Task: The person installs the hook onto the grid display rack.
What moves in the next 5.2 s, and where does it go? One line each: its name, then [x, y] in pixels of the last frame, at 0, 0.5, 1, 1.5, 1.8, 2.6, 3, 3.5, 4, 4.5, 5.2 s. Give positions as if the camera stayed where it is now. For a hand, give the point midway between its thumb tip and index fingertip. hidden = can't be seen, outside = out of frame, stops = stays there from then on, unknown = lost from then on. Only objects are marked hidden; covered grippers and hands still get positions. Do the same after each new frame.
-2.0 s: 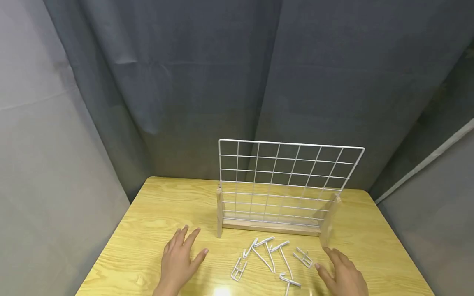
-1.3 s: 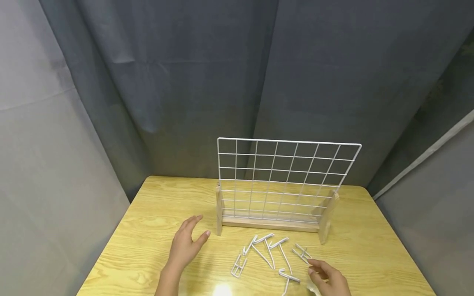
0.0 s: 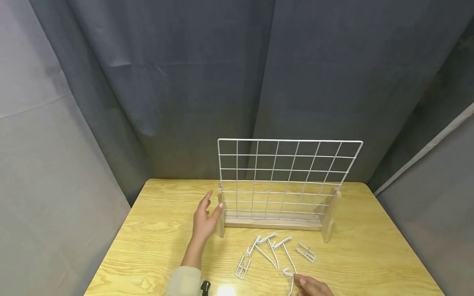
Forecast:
white wire display hook: [291, 278] [291, 278] [293, 275] [293, 274] [293, 273] [294, 261] [298, 251] [307, 240] [316, 225] [314, 212] [318, 194]
left hand: [224, 196] [226, 190] [228, 187] stops
right hand: [301, 274] [297, 278] [297, 279] [298, 278] [298, 278] [298, 266] [300, 255] [309, 245] [318, 231] [317, 219] [322, 201]

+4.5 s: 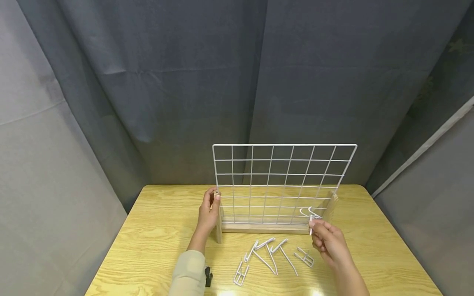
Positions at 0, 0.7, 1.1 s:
white wire display hook: [311, 215] [315, 197] [318, 188]
right hand: [315, 222] [319, 203] [321, 195]

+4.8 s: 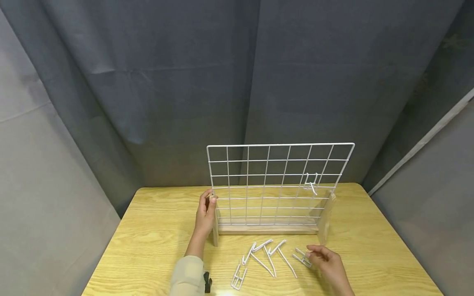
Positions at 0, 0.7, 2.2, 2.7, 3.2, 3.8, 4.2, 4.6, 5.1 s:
right hand: [312, 248] [311, 248] [316, 256] [311, 253] [308, 257] [307, 260] [305, 260] [307, 262] [307, 265]

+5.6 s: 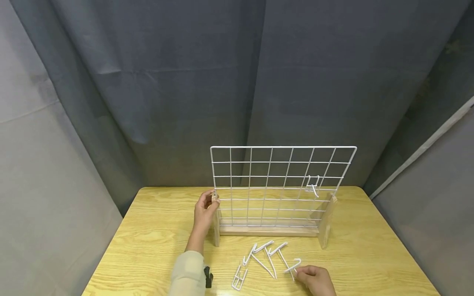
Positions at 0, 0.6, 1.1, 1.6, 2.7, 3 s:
white wire display hook: [294, 267] [297, 261] [304, 250] [303, 237] [299, 205] [299, 196]
right hand: [301, 269] [305, 262] [310, 253] [311, 240] [307, 208] [306, 198]

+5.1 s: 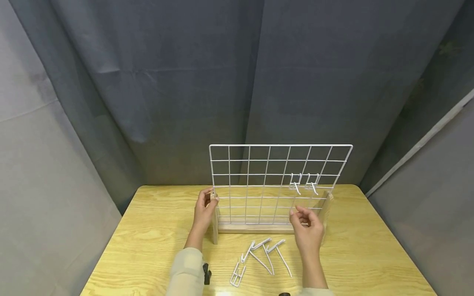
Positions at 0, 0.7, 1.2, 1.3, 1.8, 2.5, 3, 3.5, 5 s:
long white wire display hook: [279, 252] [279, 252] [279, 252] [279, 252] [279, 252] [279, 252] [279, 250] [280, 250] [278, 235]
right hand: [300, 209] [292, 230] [291, 238] [291, 239] [292, 241] [287, 248] [285, 250] [285, 250] [284, 238]

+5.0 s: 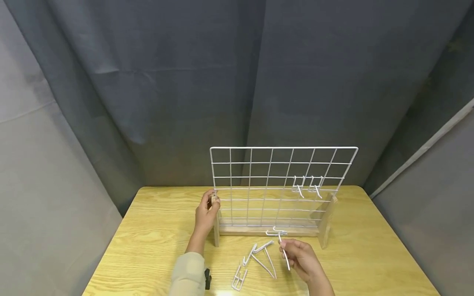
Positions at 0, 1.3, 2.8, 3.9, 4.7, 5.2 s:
long white wire display hook: [280, 238] [283, 201] [279, 192] stops
right hand: [286, 241] [289, 203] [284, 192] [280, 235] [276, 246] [274, 250]

